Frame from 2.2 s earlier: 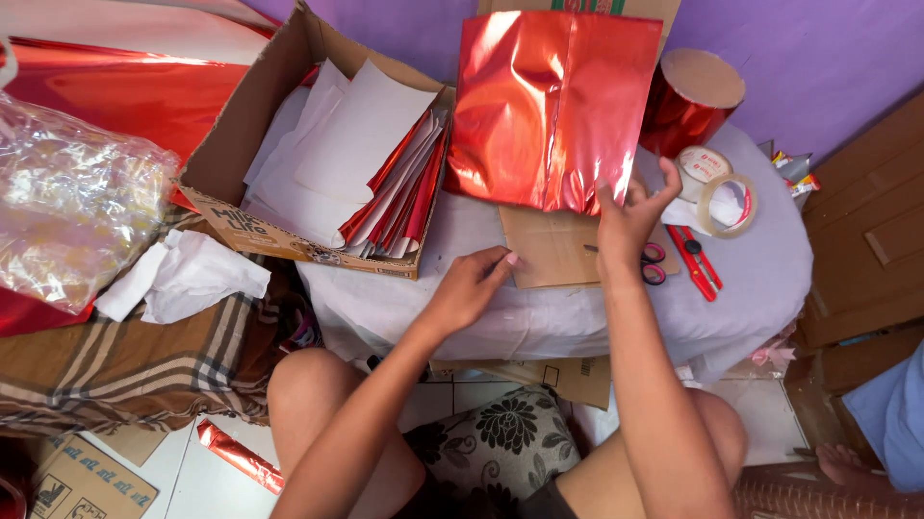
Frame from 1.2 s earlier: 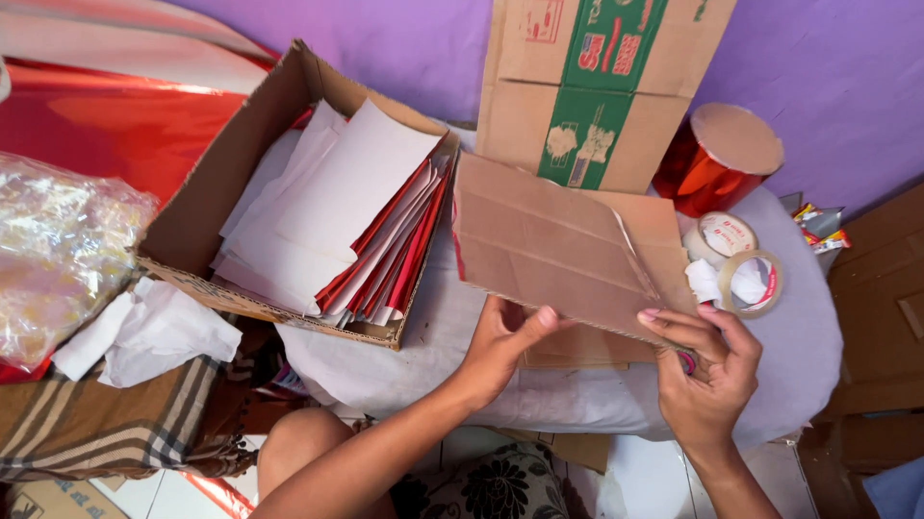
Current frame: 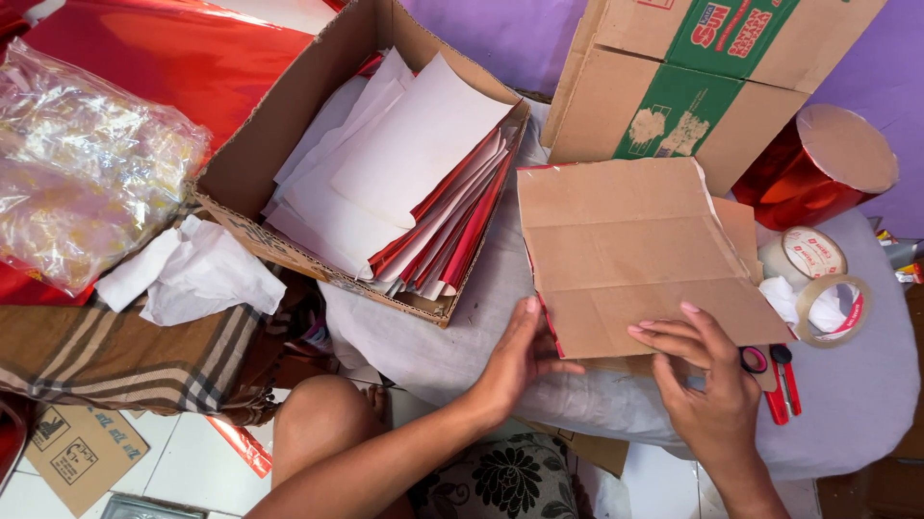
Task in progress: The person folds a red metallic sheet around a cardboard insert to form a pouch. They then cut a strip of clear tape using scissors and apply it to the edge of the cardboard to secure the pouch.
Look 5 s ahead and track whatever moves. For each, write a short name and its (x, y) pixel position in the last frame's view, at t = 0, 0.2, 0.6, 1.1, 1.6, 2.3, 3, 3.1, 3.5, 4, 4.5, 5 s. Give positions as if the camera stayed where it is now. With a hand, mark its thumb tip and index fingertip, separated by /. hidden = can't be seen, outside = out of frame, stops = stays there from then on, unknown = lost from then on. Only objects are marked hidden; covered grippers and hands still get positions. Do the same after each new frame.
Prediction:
cardboard panel covered in red metallic foil: (635, 259) (648, 270) (625, 274) (617, 272) (602, 271) (604, 271) (604, 259) (604, 258) (608, 256) (614, 264) (602, 253) (605, 251)
left hand: (535, 302)/(560, 301) (533, 290)/(526, 247) (569, 336)/(586, 319) (578, 324)/(588, 314) (569, 326)/(582, 319) (556, 324)/(577, 319) (564, 321)/(579, 322) (558, 318)/(570, 323) (560, 324)/(571, 323) (567, 341)/(578, 338) (525, 292)/(543, 297) (533, 307)/(568, 305)
right hand: (659, 342)/(682, 310) (693, 347)/(739, 335) (662, 372)/(686, 348) (644, 354)/(664, 349) (595, 340)/(627, 341) (577, 329)/(608, 329) (597, 319)/(605, 313) (591, 321)/(601, 313) (586, 339)/(592, 331) (586, 338)/(580, 316) (643, 329)/(644, 334) (593, 397)/(583, 383)

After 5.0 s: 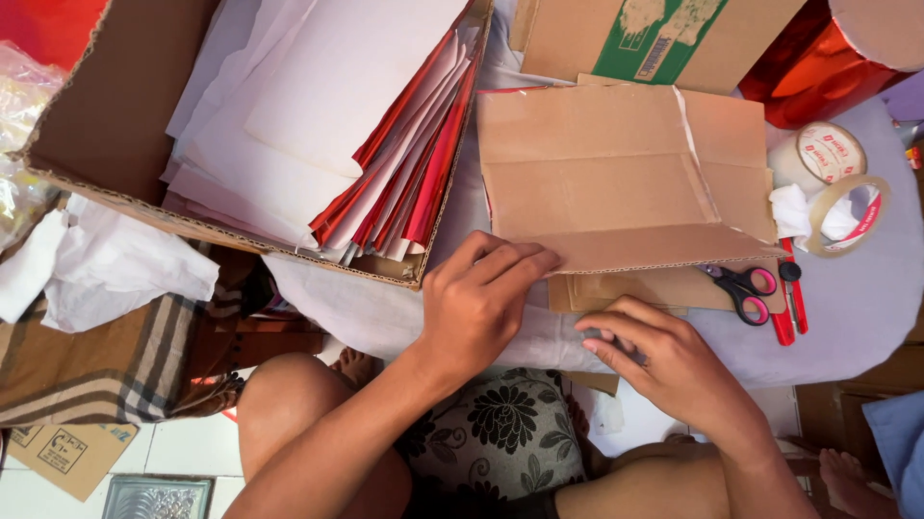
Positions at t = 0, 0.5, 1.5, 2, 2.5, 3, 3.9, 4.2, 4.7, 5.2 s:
cardboard panel covered in red metallic foil: (599, 182) (605, 182) (608, 182) (611, 179) (584, 200) (578, 197) stops
left hand: (516, 260)/(557, 253) (519, 263)/(564, 257) (521, 270)/(562, 260) (522, 242)/(546, 240) (588, 275)/(593, 273) (663, 279)/(649, 292) (664, 286)/(649, 282) (659, 281)/(647, 283) (648, 281)/(651, 286) (645, 286)/(646, 296)
right hand: (590, 346)/(578, 330) (597, 351)/(595, 350) (673, 379)/(663, 383) (685, 282)/(773, 277) (642, 311)/(707, 285) (753, 310)/(774, 307) (705, 317)/(732, 336) (693, 318)/(729, 332) (696, 312)/(734, 327) (692, 308)/(701, 317)

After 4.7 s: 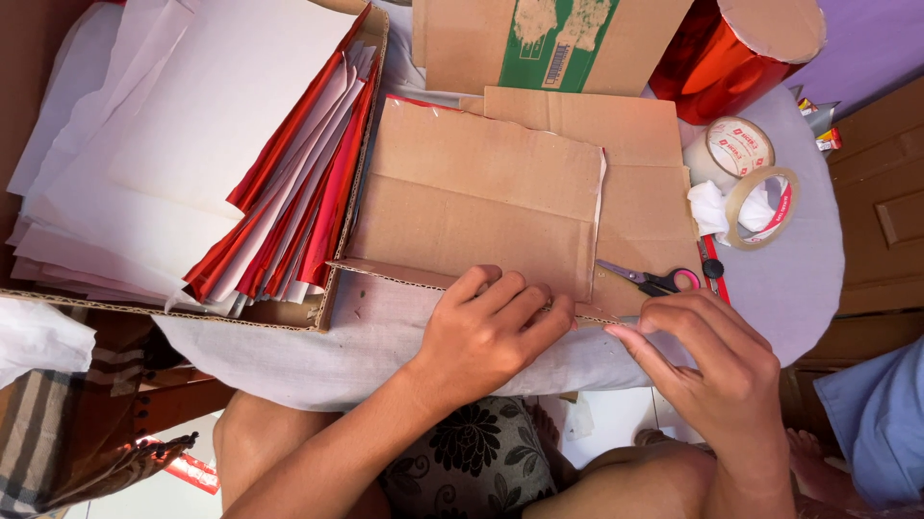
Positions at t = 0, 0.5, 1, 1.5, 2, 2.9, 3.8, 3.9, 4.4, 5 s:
left hand: (558, 300)/(562, 304) (552, 307)/(557, 316) (562, 304)/(552, 305) (517, 295)/(503, 299) (510, 301)/(493, 316) (515, 310)/(494, 315) (538, 308)/(505, 304) (537, 311)/(507, 303) (503, 293)/(502, 309) (505, 299)/(505, 312)
right hand: (610, 327)/(647, 339) (613, 320)/(623, 327) (598, 344)/(602, 312) (530, 389)/(528, 379) (486, 373)/(499, 354) (510, 471)/(518, 470) (565, 319)/(593, 327) (568, 312)/(593, 323) (566, 320)/(620, 283) (578, 316)/(589, 330)

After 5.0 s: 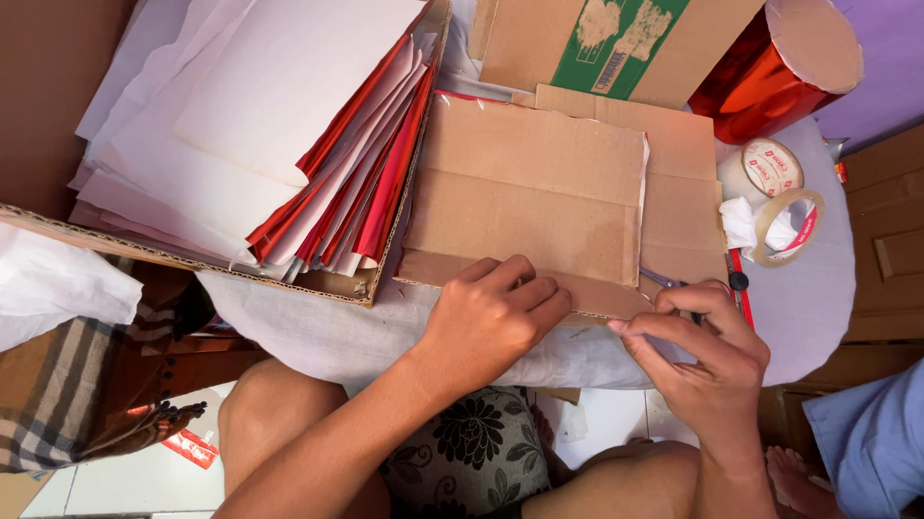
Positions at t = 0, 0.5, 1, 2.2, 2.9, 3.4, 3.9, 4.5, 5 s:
left hand: (547, 291)/(547, 304) (547, 295)/(547, 303) (544, 290)/(543, 300) (513, 296)/(514, 298) (513, 290)/(517, 297) (531, 288)/(533, 287) (536, 288)/(537, 283) (536, 293)/(543, 277) (523, 296)/(531, 295)
right hand: (617, 313)/(629, 327) (611, 355)/(646, 359) (628, 338)/(618, 315) (572, 367)/(566, 344) (572, 359)/(577, 358) (592, 357)/(575, 341) (592, 372)/(591, 353) (619, 396)/(617, 394) (610, 336)/(662, 346)

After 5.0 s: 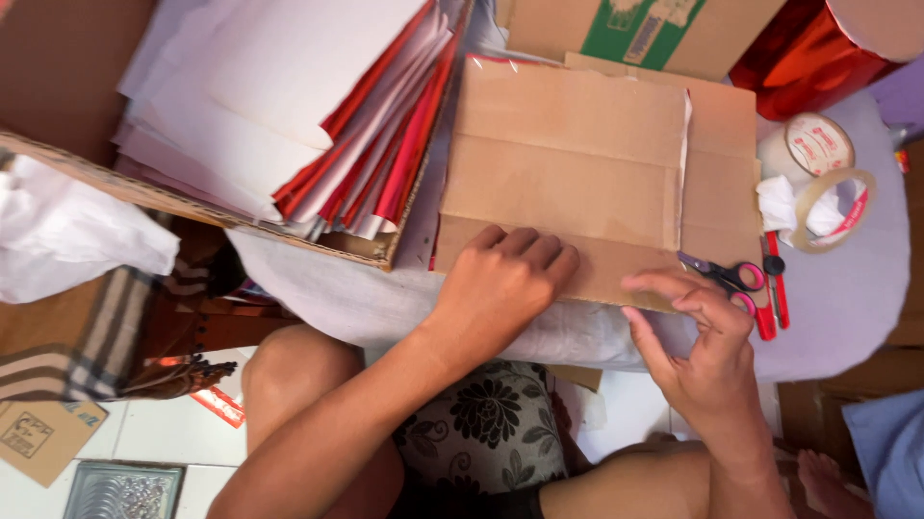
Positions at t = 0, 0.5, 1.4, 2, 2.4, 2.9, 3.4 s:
cardboard panel covered in red metallic foil: (566, 179) (568, 158) (568, 168) (569, 164) (570, 162) (563, 165) (574, 176)
left hand: (543, 269)/(551, 267) (526, 226)/(507, 218) (548, 259)/(535, 236) (545, 253)/(537, 232) (546, 249)/(544, 235) (562, 246)/(562, 258) (575, 274)/(583, 277)
right hand: (630, 310)/(683, 319) (690, 253)/(763, 242) (584, 257)/(621, 255) (590, 244)/(620, 247) (592, 238)/(619, 238) (589, 256)/(591, 255) (584, 262)/(591, 227)

